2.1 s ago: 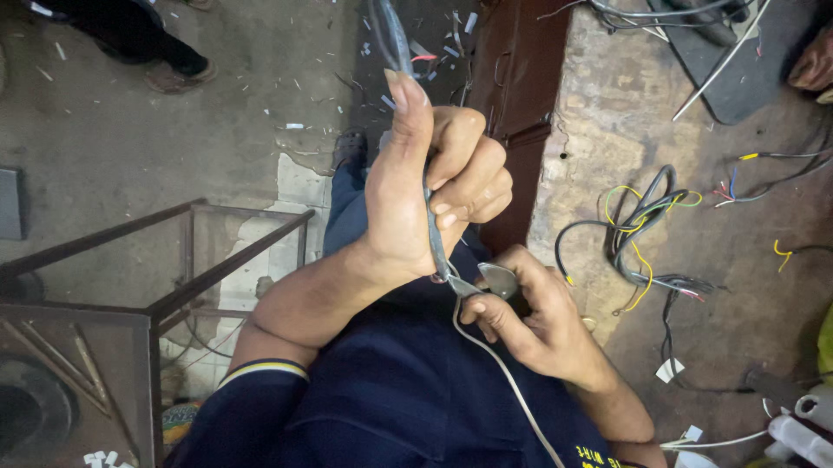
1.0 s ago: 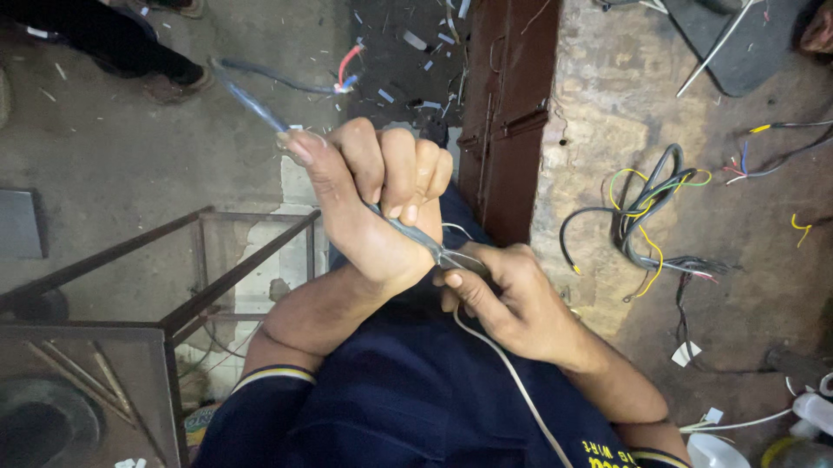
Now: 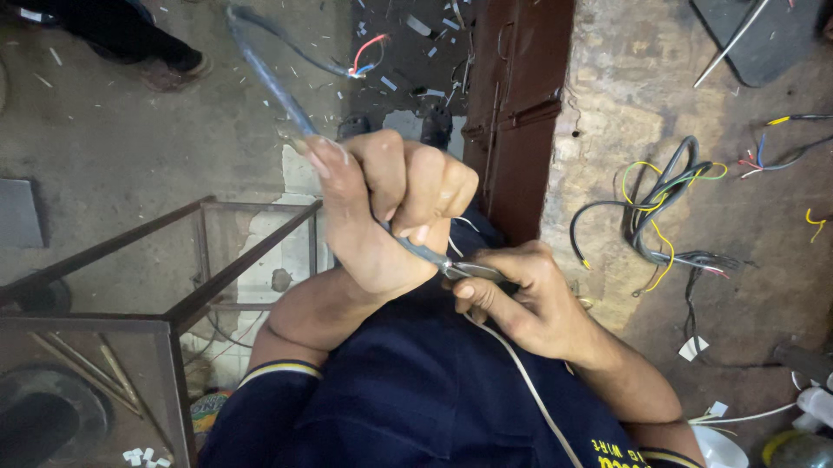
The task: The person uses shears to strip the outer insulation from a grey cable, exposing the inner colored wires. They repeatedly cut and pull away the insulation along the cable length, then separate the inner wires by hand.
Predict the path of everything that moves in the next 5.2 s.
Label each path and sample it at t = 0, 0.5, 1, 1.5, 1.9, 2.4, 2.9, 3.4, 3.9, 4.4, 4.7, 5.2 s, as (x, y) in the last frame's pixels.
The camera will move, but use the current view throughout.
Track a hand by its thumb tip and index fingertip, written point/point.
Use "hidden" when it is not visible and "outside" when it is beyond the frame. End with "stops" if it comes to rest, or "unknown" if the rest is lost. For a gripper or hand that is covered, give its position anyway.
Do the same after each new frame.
grey multi-core cable: (260, 68) (272, 92) (313, 67) (273, 112) (263, 119) (302, 88) (287, 97) (264, 134) (329, 84) (285, 118) (271, 146) (327, 92)
brass-handled shears: (500, 278) (512, 267) (502, 273) (515, 288) (515, 287) (520, 290) (525, 288) (517, 288) (524, 296) (530, 300) stops
left hand: (304, 145)/(377, 219) (347, 221)/(402, 267) (315, 183)/(391, 234) (330, 192)/(399, 237) (308, 180)/(379, 233) (348, 202)/(408, 253) (366, 209)/(410, 248) (334, 210)/(393, 246) (366, 221)/(405, 263) (403, 271)/(425, 281) (334, 226)/(407, 262) (372, 207)/(406, 257)
right hand: (459, 285)/(454, 289) (472, 270)/(472, 277) (464, 292)/(457, 304) (461, 291)/(453, 280) (461, 280)/(476, 285) (466, 304)/(468, 311) (467, 302)/(475, 313) (454, 282)/(468, 279) (468, 312)/(464, 311) (469, 313)/(463, 306) (466, 295)/(473, 286) (474, 309)/(478, 305)

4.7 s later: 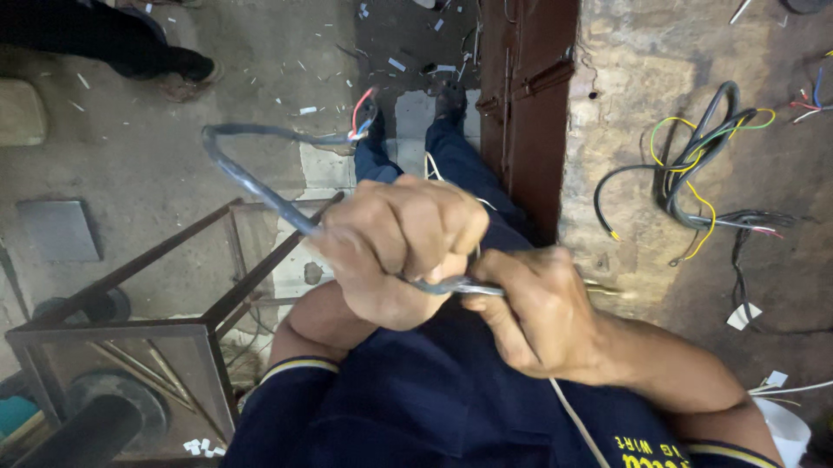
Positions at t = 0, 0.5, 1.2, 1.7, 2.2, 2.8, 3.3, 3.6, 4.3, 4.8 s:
grey multi-core cable: (228, 166) (269, 107) (234, 153) (273, 99) (307, 75) (318, 85) (245, 158) (262, 150) (270, 131) (268, 162)
brass-handled shears: (531, 290) (535, 288) (541, 290) (574, 242) (617, 227) (530, 295) (535, 296) (547, 298) (546, 306) (541, 308)
left hand: (300, 242)/(390, 267) (322, 225)/(384, 263) (357, 288)/(408, 277) (317, 194)/(379, 242) (297, 167)/(378, 237) (351, 240)/(410, 265) (332, 310)/(400, 285) (336, 275)/(412, 279) (331, 267)/(403, 283) (385, 310)/(428, 298)
right hand: (465, 290)/(473, 279) (473, 305)/(479, 299) (471, 302)/(471, 284) (569, 251)/(557, 246) (601, 225)/(591, 223) (488, 309)/(497, 307) (482, 308)/(496, 308) (490, 303)/(493, 300) (491, 318)/(491, 313) (487, 320)/(483, 311)

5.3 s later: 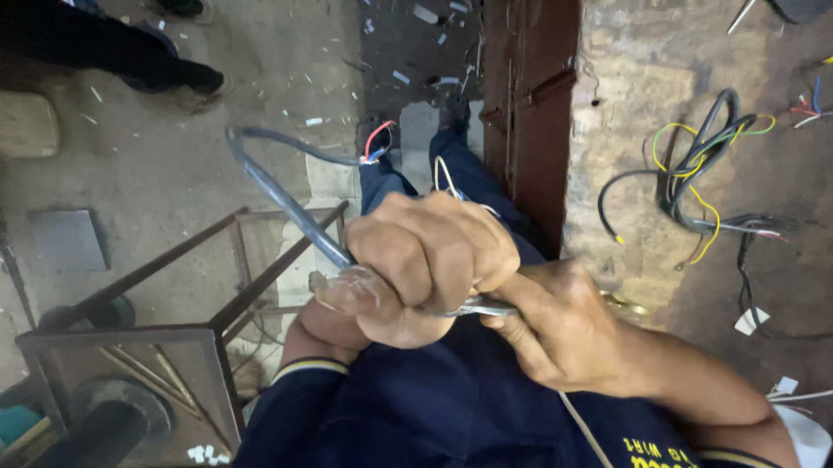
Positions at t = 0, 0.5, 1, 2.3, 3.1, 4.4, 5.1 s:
grey multi-core cable: (254, 169) (304, 130) (236, 186) (269, 180) (304, 98) (293, 131) (326, 125)
brass-handled shears: (544, 308) (558, 307) (546, 308) (542, 309) (557, 278) (557, 284) (581, 294)
left hand: (326, 298)/(404, 296) (409, 305)/(434, 310) (357, 338)/(432, 320) (403, 288)/(433, 281) (359, 232)/(417, 243) (337, 235)/(405, 272) (431, 229)/(460, 259)
right hand: (484, 314)/(482, 295) (495, 329)/(487, 316) (486, 325)/(477, 307) (485, 327)/(488, 333) (477, 277)/(489, 269) (491, 295)/(501, 279) (497, 294)/(505, 283)

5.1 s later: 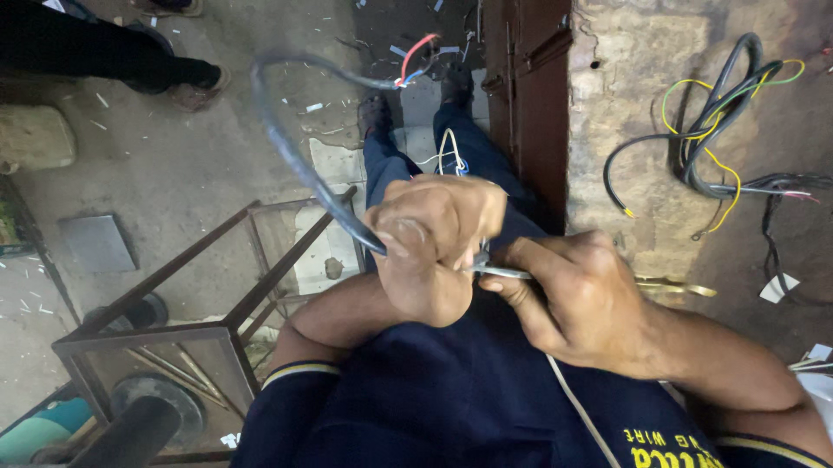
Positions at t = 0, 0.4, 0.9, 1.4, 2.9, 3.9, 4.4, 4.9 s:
grey multi-core cable: (271, 125) (262, 120) (243, 141) (305, 81) (261, 133) (334, 96) (329, 126) (304, 135)
brass-handled shears: (579, 279) (597, 279) (562, 263) (662, 198) (586, 304) (564, 280) (571, 288) (570, 272)
left hand: (387, 228)/(437, 253) (432, 236)/(443, 257) (353, 253)/(404, 273) (280, 186)/(380, 240) (415, 264)/(445, 264) (371, 221)/(441, 258) (388, 218)/(440, 250) (377, 232)/(436, 259)
right hand: (491, 283)/(499, 271) (501, 291)/(509, 267) (508, 283)/(510, 262) (683, 199)/(659, 176) (514, 300)/(513, 275) (488, 287)/(490, 282) (487, 283)/(496, 275) (485, 274)/(509, 253)

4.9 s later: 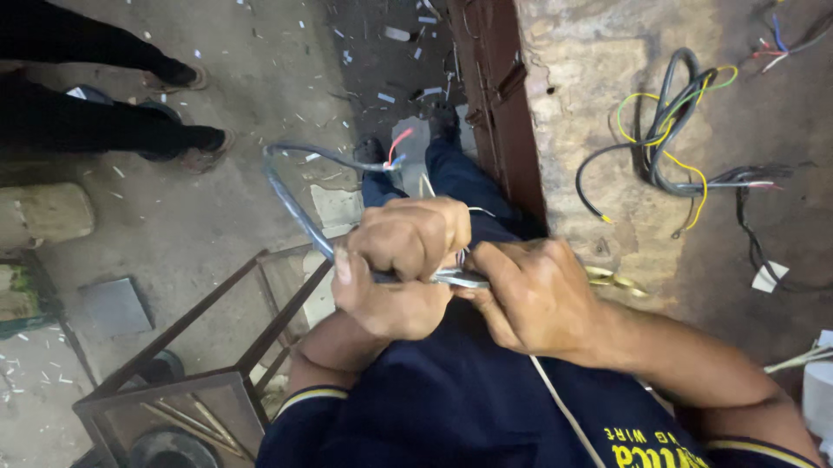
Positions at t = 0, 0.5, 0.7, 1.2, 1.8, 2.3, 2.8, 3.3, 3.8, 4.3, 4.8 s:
grey multi-core cable: (276, 182) (296, 178) (306, 165) (289, 149) (249, 184) (280, 174) (298, 157) (170, 221) (342, 275) (330, 246) (308, 272)
brass-handled shears: (536, 281) (520, 279) (523, 281) (545, 301) (544, 305) (548, 318) (557, 324) (549, 322) (548, 305) (535, 290) (544, 274)
left hand: (337, 253)/(403, 277) (265, 171)/(354, 230) (269, 169)/(356, 223) (245, 264)/(375, 275) (324, 274)/(371, 296) (291, 256)/(359, 297) (283, 225)/(355, 289) (333, 371)/(373, 333) (484, 290)/(472, 266) (463, 289)/(470, 272) (449, 258)/(449, 245)
right hand: (461, 290)/(480, 269) (462, 288)/(457, 274) (455, 291)/(459, 271) (471, 312)/(473, 301) (465, 309)/(474, 307) (476, 332)/(469, 307) (484, 338)/(490, 298) (485, 308)/(489, 290) (496, 284)/(495, 268) (513, 293)/(492, 276) (494, 279)/(494, 273)

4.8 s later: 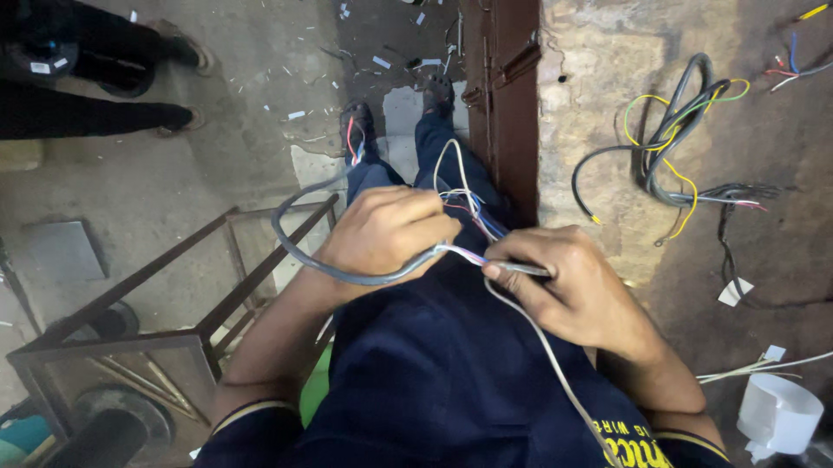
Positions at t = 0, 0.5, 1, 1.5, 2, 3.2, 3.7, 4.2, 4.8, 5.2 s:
grey multi-core cable: (289, 247) (329, 229) (438, 172) (441, 175) (385, 162) (362, 189) (383, 192) (378, 200) (375, 201) (312, 190)
brass-handled shears: (544, 273) (522, 273) (563, 246) (553, 228) (614, 154) (595, 186) (497, 186) (498, 188) (494, 181) (590, 149)
left hand: (446, 245)/(448, 233) (454, 155)/(446, 159) (466, 260)/(464, 242) (451, 135)/(465, 139) (412, 120)/(429, 124) (410, 133)/(418, 133) (444, 176)/(449, 169) (444, 174)/(447, 171) (440, 166)/(453, 171) (423, 184)/(431, 161)
right hand: (492, 272)/(491, 266) (483, 263)/(478, 253) (512, 221)/(509, 200) (513, 219)/(496, 179) (590, 144)/(596, 114) (585, 250)/(591, 250) (476, 283)/(533, 210) (480, 258)/(518, 216) (490, 244)/(524, 229) (587, 196)/(606, 201)

